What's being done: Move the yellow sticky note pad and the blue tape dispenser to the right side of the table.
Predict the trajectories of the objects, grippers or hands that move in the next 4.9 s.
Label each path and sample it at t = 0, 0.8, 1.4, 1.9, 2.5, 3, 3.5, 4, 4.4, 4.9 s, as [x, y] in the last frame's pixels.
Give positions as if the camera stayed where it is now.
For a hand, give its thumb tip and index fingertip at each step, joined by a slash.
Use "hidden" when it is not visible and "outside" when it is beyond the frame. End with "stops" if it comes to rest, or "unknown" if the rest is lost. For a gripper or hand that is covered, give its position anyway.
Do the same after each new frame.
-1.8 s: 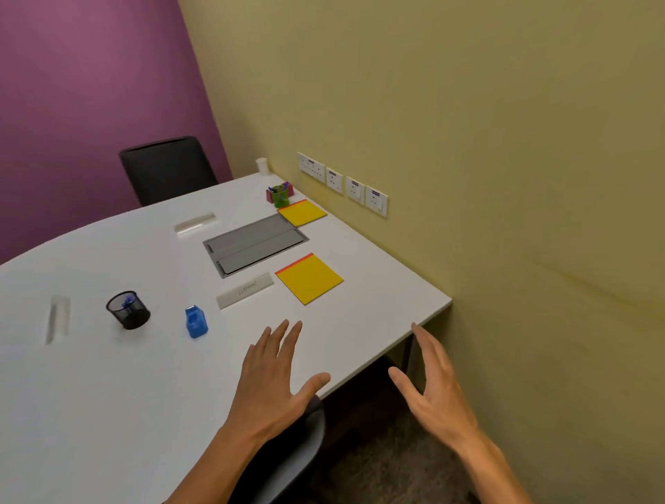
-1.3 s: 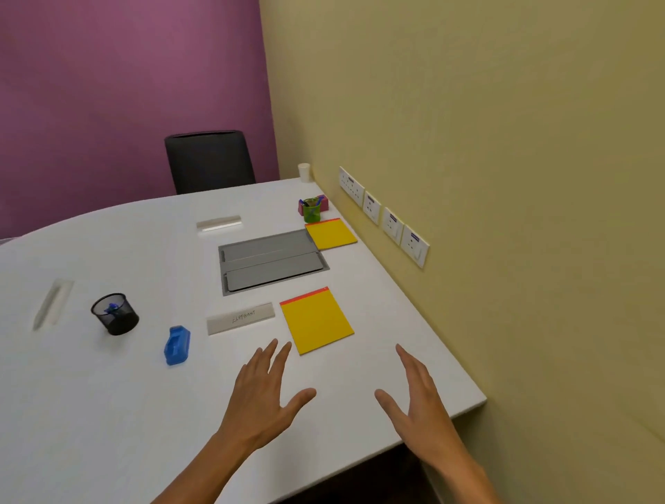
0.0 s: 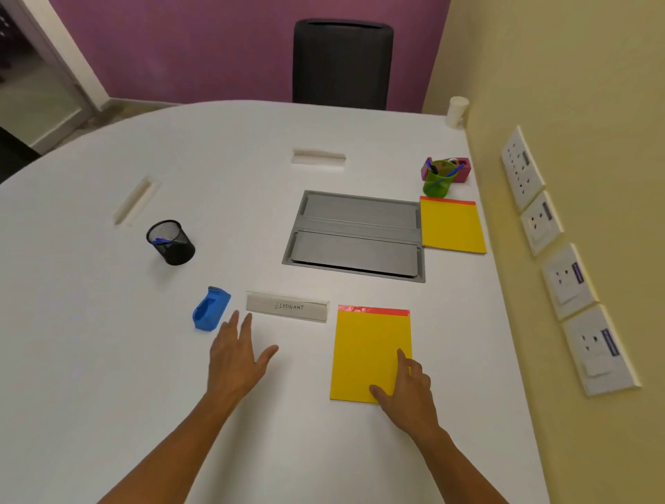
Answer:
yellow sticky note pad: [371, 353] [371, 356] [375, 358] [420, 326] [452, 250] [449, 227] stops
blue tape dispenser: [211, 309] [214, 304] [215, 310] [334, 325] [401, 301] [442, 284] [450, 281] stops
left hand: [272, 342]/[242, 313] [231, 322]/[201, 302] [222, 329]/[205, 316] [327, 348]/[320, 319] [385, 310]/[396, 285] [428, 288]/[438, 269] [437, 284]/[448, 265] [439, 285]/[449, 265] [440, 283]/[445, 264] [440, 281]/[444, 264]
right hand: [370, 381]/[405, 349] [363, 371]/[413, 349] [396, 365]/[412, 365] [455, 338]/[457, 328] [486, 257]/[484, 249] [479, 230]/[476, 223] [478, 230]/[482, 223] [474, 230]/[483, 219] [451, 233]/[467, 225] [451, 234]/[469, 226]

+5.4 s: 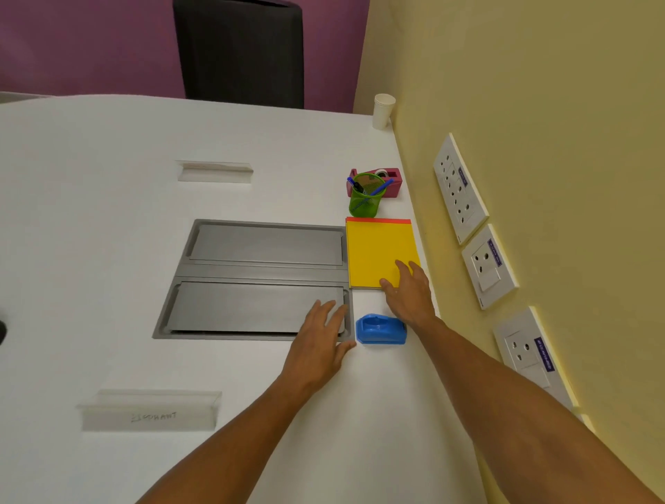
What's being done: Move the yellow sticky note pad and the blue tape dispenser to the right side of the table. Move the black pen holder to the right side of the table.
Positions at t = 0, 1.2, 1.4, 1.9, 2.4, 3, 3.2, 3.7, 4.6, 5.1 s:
black mesh pen holder: [2, 333] [2, 333] [2, 333] [2, 333] outside outside outside [135, 348] [370, 291] [380, 276]
left hand: [350, 338]/[337, 301] [42, 455]/outside [37, 470]/outside [56, 470]/[17, 448] [53, 470]/[11, 448] [55, 470]/[10, 449] [55, 471]/[12, 450] outside/[57, 478] [317, 439]/[299, 392] [320, 436]/[302, 390]
right hand: [382, 280]/[398, 262] [88, 392]/[106, 338] [35, 402]/[53, 344] outside outside outside outside [68, 397]/[125, 321] [344, 310]/[391, 271] [362, 284]/[401, 257]

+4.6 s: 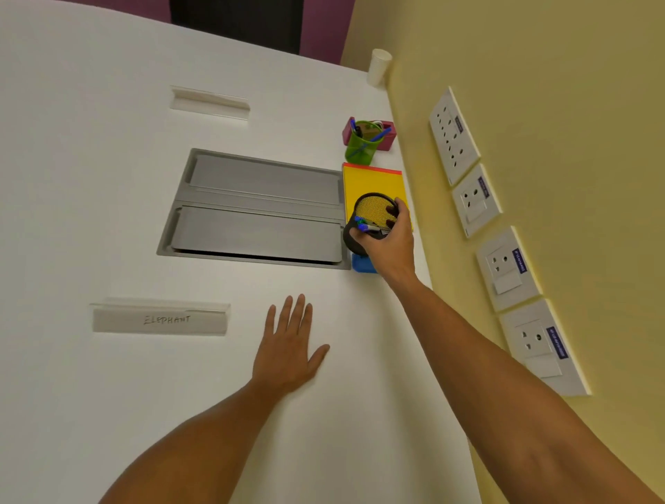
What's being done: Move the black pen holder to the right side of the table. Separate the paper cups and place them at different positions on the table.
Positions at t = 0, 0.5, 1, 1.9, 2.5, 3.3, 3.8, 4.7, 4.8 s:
blue tape dispenser: [365, 264] [365, 264] [365, 264] [365, 264] [371, 269] [373, 273] [382, 274] stops
left hand: [320, 345]/[301, 310] [322, 344]/[304, 309] [323, 342]/[304, 308] [323, 342]/[304, 308] [323, 343]/[304, 310] [323, 341]/[304, 307] [319, 349]/[303, 314] outside outside
right hand: [352, 231]/[395, 200] [362, 217]/[397, 196] [359, 227]/[392, 206] [361, 233]/[400, 216] [354, 263]/[411, 233] [360, 265]/[402, 265] [350, 318]/[388, 289] outside outside

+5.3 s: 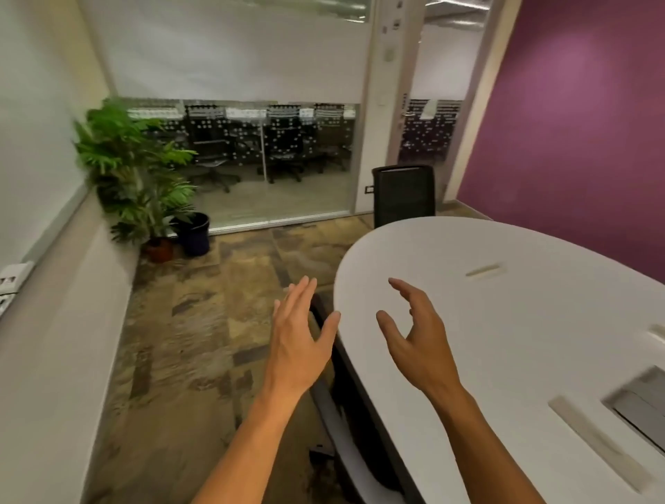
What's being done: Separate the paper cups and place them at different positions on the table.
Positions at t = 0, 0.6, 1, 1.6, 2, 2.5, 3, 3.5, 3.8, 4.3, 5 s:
left hand: [335, 310]/[312, 275] [152, 262]/[133, 245] [155, 229]/[135, 215] [200, 179]/[188, 171] [229, 159]/[224, 157] [274, 146]/[271, 144] [320, 138]/[318, 137] [362, 132]/[364, 131] [390, 137]/[393, 134] [439, 143]/[443, 141] [511, 151]/[520, 148]
right hand: [377, 313]/[387, 279] [192, 240]/[199, 217] [179, 212]/[185, 193] [224, 178]/[231, 168] [253, 160]/[260, 153] [298, 151]/[305, 146] [339, 143]/[344, 139] [373, 139]/[380, 137] [402, 146]/[412, 145] [447, 144]/[459, 145] [514, 153]/[527, 154]

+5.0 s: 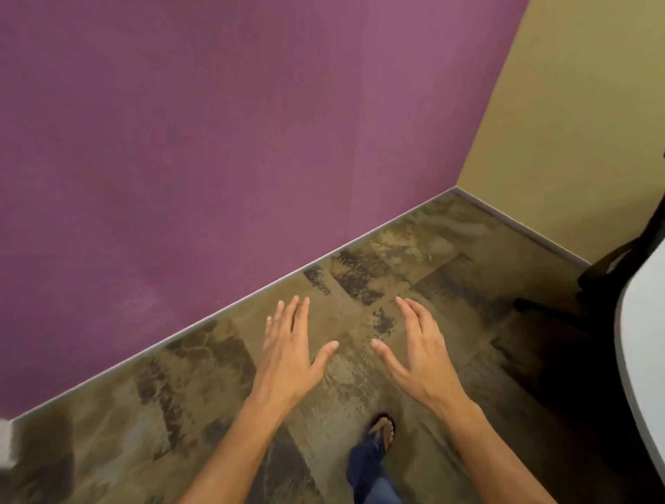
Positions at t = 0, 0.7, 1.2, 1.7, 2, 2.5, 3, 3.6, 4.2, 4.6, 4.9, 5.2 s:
left hand: [335, 338]/[300, 292] [427, 168]/[407, 150] [464, 115]/[458, 100] [534, 105]/[532, 92] [575, 99]/[576, 86] [630, 99]/[639, 88] outside outside outside outside outside outside
right hand: [377, 339]/[400, 296] [448, 174]/[468, 159] [481, 119]/[503, 110] [548, 105]/[573, 99] [590, 97]/[619, 89] [650, 92]/outside outside outside outside outside outside outside

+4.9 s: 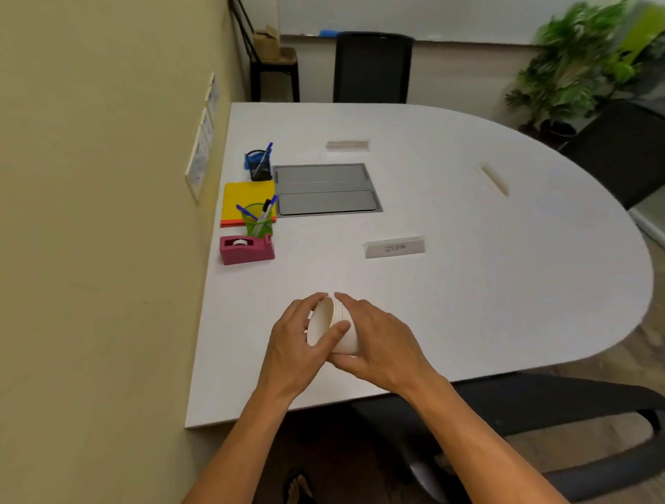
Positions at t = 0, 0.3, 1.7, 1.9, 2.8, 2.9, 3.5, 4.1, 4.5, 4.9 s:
stack of white paper cups: [334, 326] [456, 371] outside outside [601, 282] [585, 279] [509, 264] [489, 268] [499, 259] [563, 233]
white paper cup: hidden hidden outside outside [656, 256] [625, 249] [486, 235] [468, 246] stops
left hand: [349, 321]/[334, 293] [450, 345]/[441, 332] outside outside/[652, 267] [611, 282]/[566, 261] [594, 280]/[553, 260] [522, 262]/[486, 248] [503, 267]/[467, 253] [512, 259]/[477, 244] [576, 235]/[544, 214]
right hand: [329, 352]/[341, 293] [431, 402]/[436, 336] outside outside [627, 276]/[616, 240] [600, 269]/[589, 233] [476, 255]/[469, 228] [463, 266]/[453, 239] [486, 259]/[486, 228] [559, 252]/[555, 218]

